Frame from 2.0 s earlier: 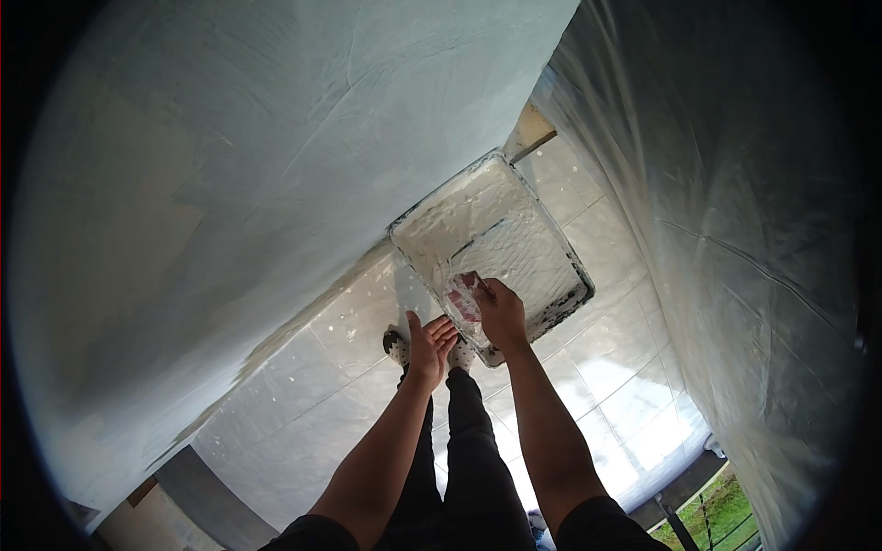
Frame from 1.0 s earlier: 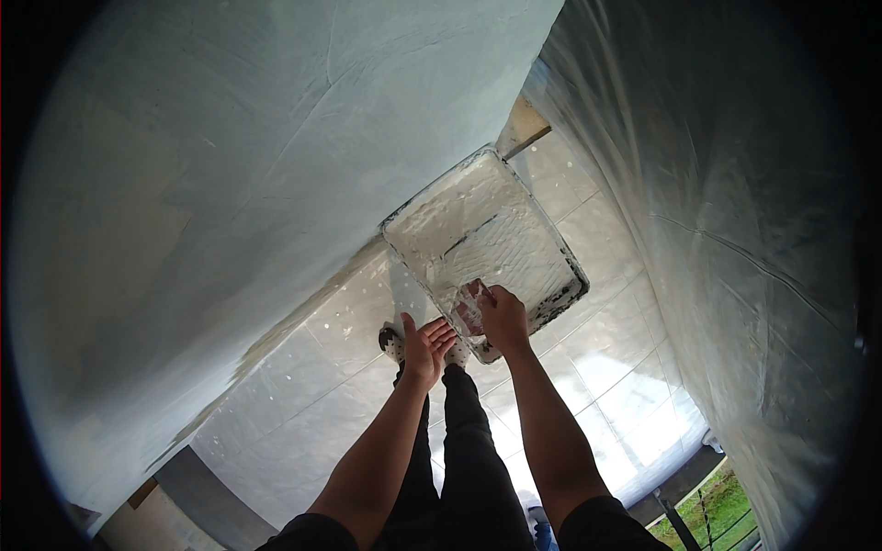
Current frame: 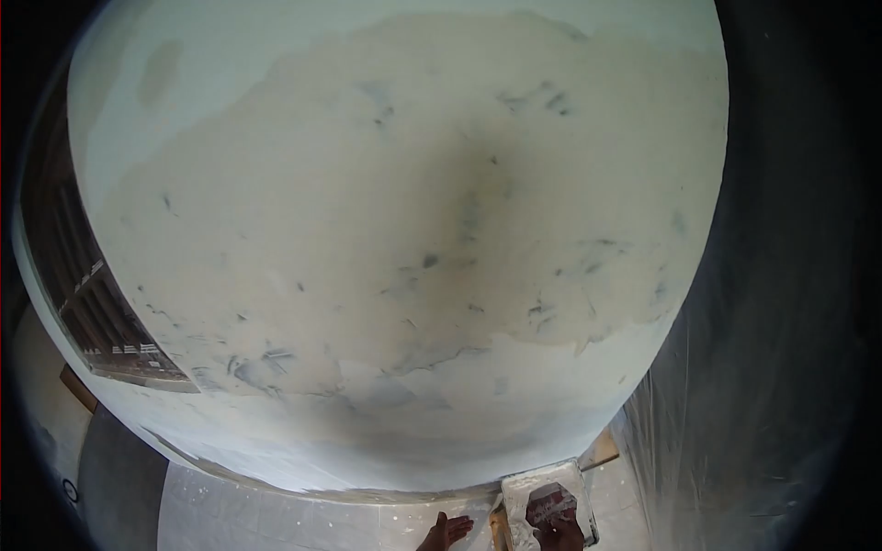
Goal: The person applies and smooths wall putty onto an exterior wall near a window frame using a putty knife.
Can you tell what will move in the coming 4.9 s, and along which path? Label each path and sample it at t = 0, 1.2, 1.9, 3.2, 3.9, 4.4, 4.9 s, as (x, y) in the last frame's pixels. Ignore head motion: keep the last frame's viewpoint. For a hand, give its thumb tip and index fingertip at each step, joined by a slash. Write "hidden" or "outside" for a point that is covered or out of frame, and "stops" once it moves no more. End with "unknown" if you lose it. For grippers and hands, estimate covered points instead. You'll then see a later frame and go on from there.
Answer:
red plastic putty scraper: (551, 507) (70, 208) (91, 158) (102, 156) (96, 155) (106, 143) (110, 143)
left hand: (440, 510)/(467, 516) (33, 253)/(60, 185) (50, 253)/(71, 180) unknown
right hand: (558, 520)/(554, 512) (54, 212)/(74, 209) (104, 197)/(85, 173) (113, 197)/(96, 174) (107, 191)/(90, 173) (118, 186)/(99, 167) (123, 184)/(102, 164)

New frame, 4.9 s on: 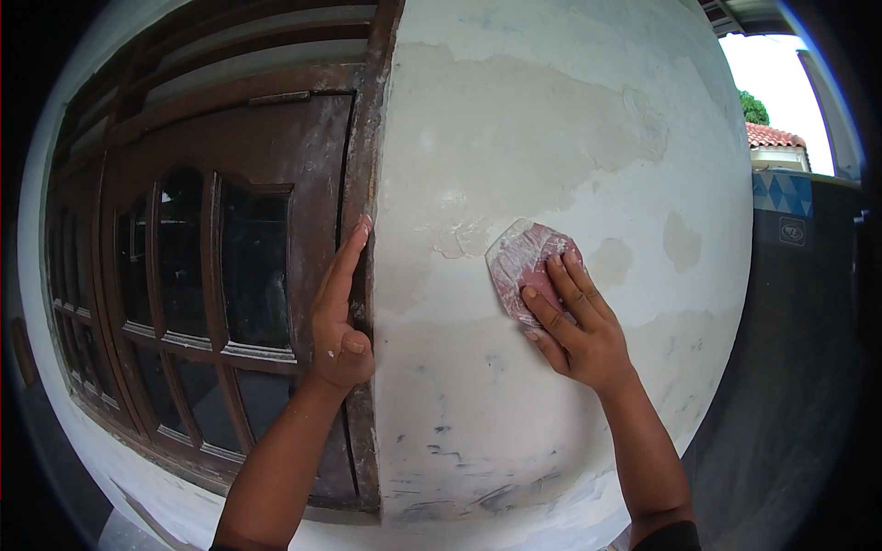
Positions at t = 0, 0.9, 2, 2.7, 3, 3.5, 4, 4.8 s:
red plastic putty scraper: (532, 271) (517, 266) (506, 249) (518, 277) (474, 251) (496, 267) (524, 280) (477, 257)
right hand: (526, 325)/(519, 287) (518, 324)/(505, 289) (522, 310)/(506, 273) (517, 332)/(509, 295) (493, 316)/(479, 274) (506, 326)/(491, 288) (524, 332)/(515, 294) (495, 317)/(475, 277)

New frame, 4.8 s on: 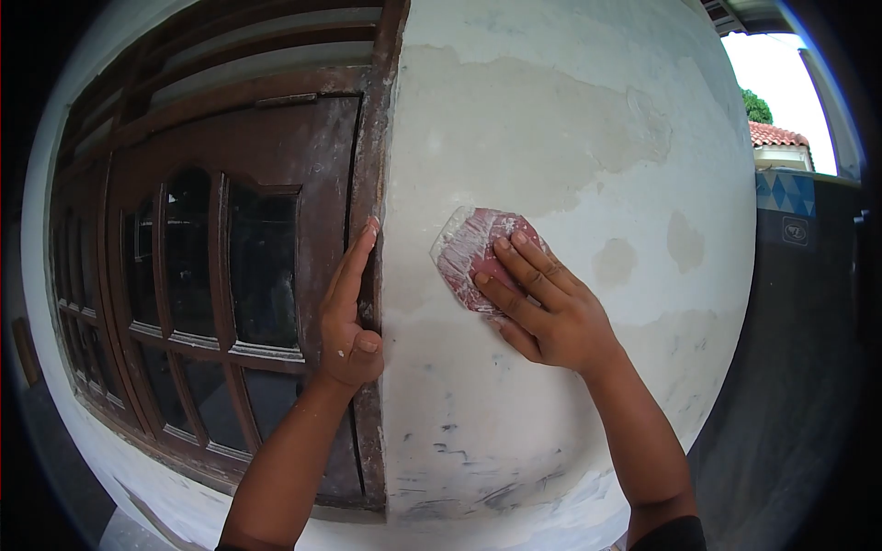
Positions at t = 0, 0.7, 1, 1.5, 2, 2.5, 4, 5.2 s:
red plastic putty scraper: (484, 258) (513, 262) (501, 258) (524, 270) (529, 263) (519, 260) (517, 267) (508, 256)
right hand: (501, 317)/(481, 277) (517, 322)/(510, 279) (502, 313)/(494, 269) (521, 321)/(516, 278) (526, 318)/(521, 276) (522, 318)/(512, 275) (518, 326)/(515, 283) (514, 320)/(505, 271)

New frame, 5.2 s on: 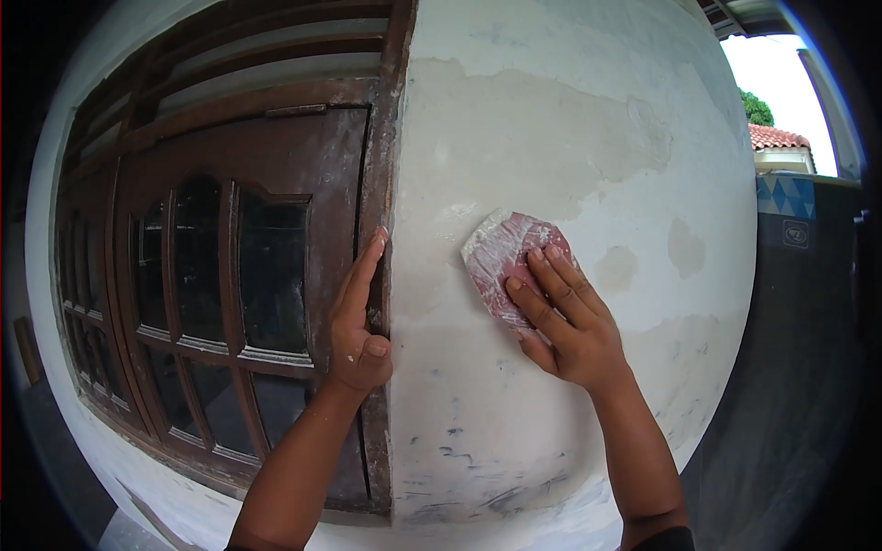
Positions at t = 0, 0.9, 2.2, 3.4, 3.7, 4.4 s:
red plastic putty scraper: (513, 264) (521, 285) (528, 286) (514, 269) (518, 281) (499, 257)
right hand: (518, 326)/(510, 279) (523, 340)/(511, 300) (527, 337)/(520, 298) (520, 326)/(510, 286) (515, 334)/(508, 294) (499, 319)/(496, 276)

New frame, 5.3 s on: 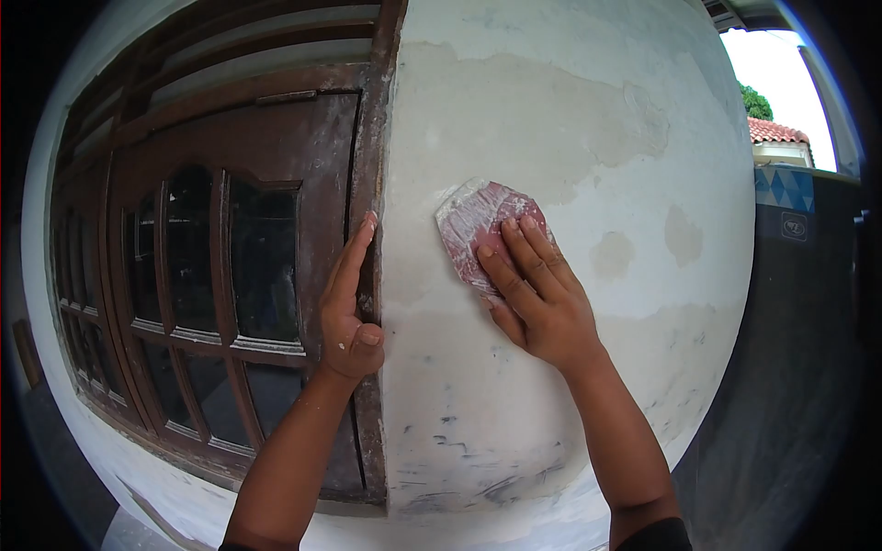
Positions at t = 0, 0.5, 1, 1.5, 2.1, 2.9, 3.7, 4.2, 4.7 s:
red plastic putty scraper: (489, 234) (499, 241) (474, 241) (505, 252) (573, 375) outside outside outside outside
right hand: (494, 296)/(488, 249) (504, 304)/(496, 260) (485, 305)/(477, 260) (506, 314)/(501, 271) (574, 429)/(582, 390) outside outside outside outside

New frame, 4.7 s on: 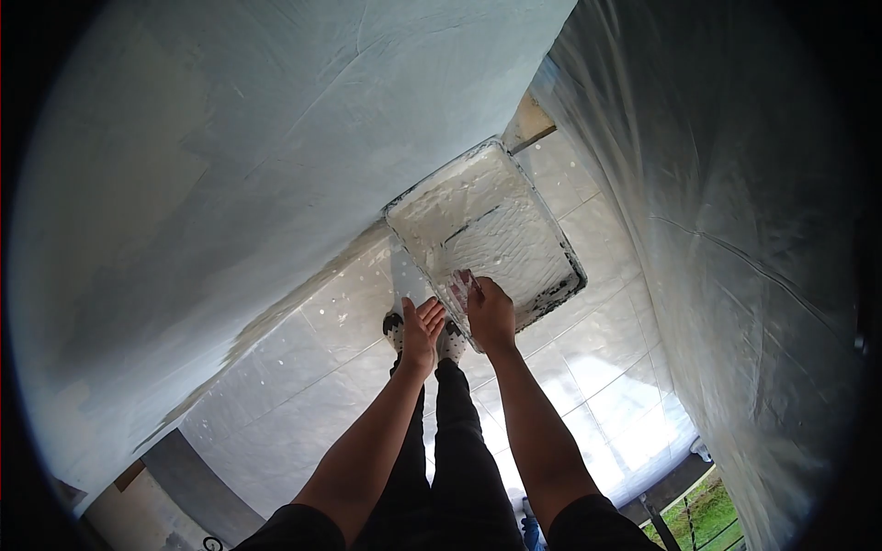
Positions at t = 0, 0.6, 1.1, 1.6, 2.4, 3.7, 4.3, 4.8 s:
red plastic putty scraper: (463, 292) (475, 287) (485, 285) (474, 304) (467, 301) (478, 310) (483, 306) (465, 300)
right hand: (475, 289)/(476, 289) (484, 287)/(485, 280) (488, 286)/(490, 278) (488, 301)/(488, 294) (477, 297)/(478, 287) (492, 307)/(491, 301) (495, 305)/(494, 300) (477, 300)/(478, 288)

